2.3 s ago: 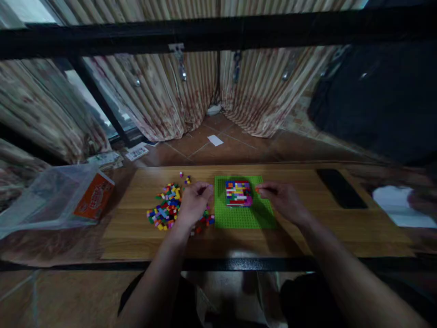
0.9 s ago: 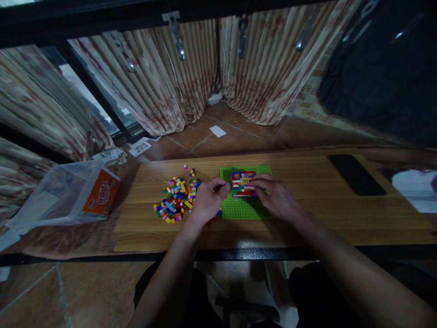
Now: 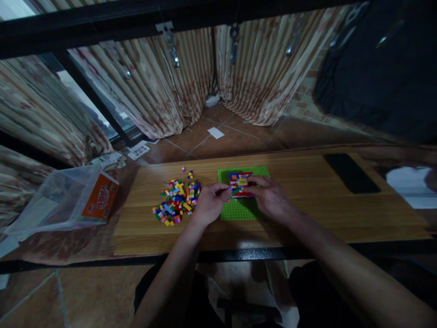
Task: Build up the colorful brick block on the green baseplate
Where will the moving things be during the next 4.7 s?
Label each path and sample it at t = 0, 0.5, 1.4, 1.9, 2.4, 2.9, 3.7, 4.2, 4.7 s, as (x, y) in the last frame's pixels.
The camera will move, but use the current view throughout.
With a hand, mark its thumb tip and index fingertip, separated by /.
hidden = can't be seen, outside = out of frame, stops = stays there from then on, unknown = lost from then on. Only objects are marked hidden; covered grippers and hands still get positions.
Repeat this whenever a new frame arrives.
small pink brick: (229, 189) (241, 189) hidden hidden hidden hidden hidden hidden hidden
left hand: (233, 191)/(234, 193) (244, 190)/(245, 189) (234, 198)/(238, 190) (237, 199)/(240, 191) (244, 207)/(247, 189) (242, 205)/(246, 190) (200, 206)/(203, 208) (204, 207)/(205, 208) (192, 208)/(200, 207)
right hand: (254, 193)/(240, 193) (243, 192)/(238, 190) (251, 190)/(247, 192) (256, 189)/(250, 190) (254, 189)/(254, 190) (252, 189)/(252, 189) (257, 183)/(258, 185) (254, 185)/(255, 186) (236, 207)/(233, 210)

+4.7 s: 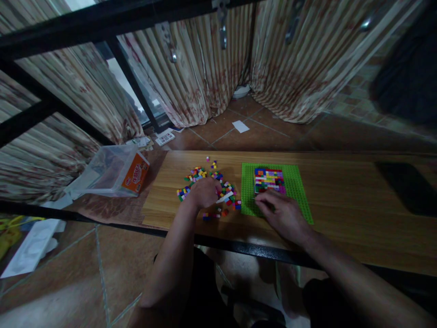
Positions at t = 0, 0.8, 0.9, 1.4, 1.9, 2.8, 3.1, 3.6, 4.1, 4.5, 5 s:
left hand: (213, 196)/(220, 196) (241, 196)/(246, 198) (249, 197)/(253, 198) (253, 200)/(259, 201) (248, 196)/(256, 193) (245, 194)/(254, 192) (245, 194)/(254, 192) (245, 194)/(254, 193) (246, 195)/(252, 195) (254, 198)/(260, 193) (266, 209)/(266, 205)
right hand: (259, 202)/(255, 205) (254, 201)/(251, 196) (256, 200)/(252, 193) (262, 200)/(253, 200) (283, 192)/(278, 189) (280, 192)/(278, 190) (280, 191)/(278, 190) (284, 191)/(281, 191) (283, 191)/(278, 188) (273, 196)/(266, 191) (264, 211)/(258, 211)

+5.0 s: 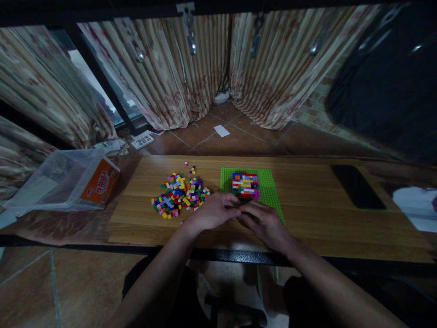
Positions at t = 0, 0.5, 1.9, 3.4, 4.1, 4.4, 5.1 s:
green baseplate with colorful brick block: (249, 193) (249, 193) (249, 193) (260, 189) (261, 191) (258, 195) (251, 198)
left hand: (242, 214)/(243, 210) (236, 202)/(235, 207) (231, 203)/(232, 204) (254, 221)/(256, 223) (257, 215)/(255, 213) (210, 190)/(212, 194) (191, 199)/(197, 198)
right hand: (241, 217)/(235, 217) (259, 201)/(256, 199) (255, 197)/(257, 195) (248, 196)/(255, 171) (253, 196)/(256, 173) (261, 204)/(250, 181) (213, 205)/(204, 206)

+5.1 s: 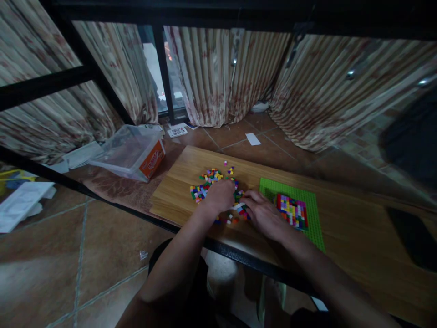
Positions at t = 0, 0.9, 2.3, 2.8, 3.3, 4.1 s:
long white brick: (239, 206) (282, 198) (285, 194) stops
left hand: (228, 196)/(232, 197) (274, 193)/(276, 199) (276, 201)/(278, 187) (279, 203)/(280, 189) (278, 205)/(278, 191) (227, 174)/(229, 174)
right hand: (247, 208)/(237, 206) (288, 202)/(283, 201) (291, 196)/(284, 197) (299, 192)/(290, 190) (293, 194)/(284, 198) (300, 196)/(292, 199)

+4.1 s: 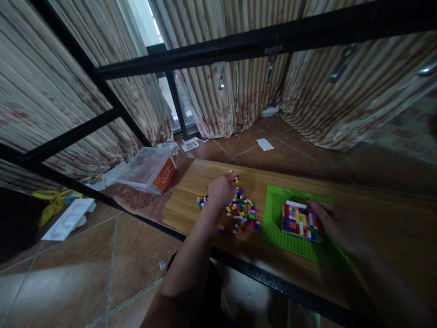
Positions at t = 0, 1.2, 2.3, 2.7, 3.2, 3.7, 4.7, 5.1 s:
small yellow brick: hidden (287, 203) (314, 205) (309, 204) (309, 206) hidden hidden hidden
small green brick: hidden (283, 212) (275, 213) (276, 215) hidden hidden (295, 213) (292, 211)
left hand: (230, 183)/(233, 183) (290, 207)/(287, 203) (285, 207)/(284, 205) (288, 208)/(287, 208) (288, 209)/(288, 209) (287, 210)/(286, 210) (296, 215)/(292, 206) (297, 220)/(294, 212)
right hand: (312, 203)/(305, 206) (299, 210)/(293, 200) (319, 207)/(306, 200) (316, 206)/(302, 198) (309, 205)/(305, 199) (308, 205)/(301, 199) (292, 218)/(288, 206) (295, 215)/(289, 207)

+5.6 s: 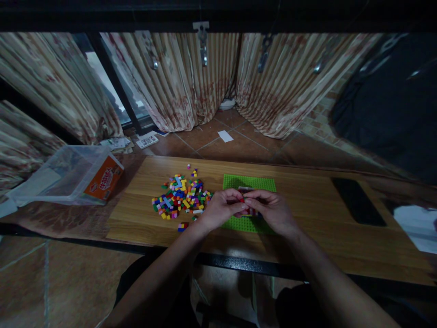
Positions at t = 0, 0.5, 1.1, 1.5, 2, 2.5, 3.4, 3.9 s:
small green brick: (258, 191) (274, 185) (261, 190) (260, 190) hidden hidden hidden hidden
left hand: (251, 206)/(244, 204) (243, 199)/(238, 199) (242, 202)/(238, 200) stops
right hand: (244, 201)/(243, 199) (272, 187)/(271, 185) (262, 190)/(258, 190) (260, 190)/(257, 190) (259, 191)/(255, 190) (269, 188)/(268, 186) (265, 190)/(258, 179) (263, 188)/(262, 179)

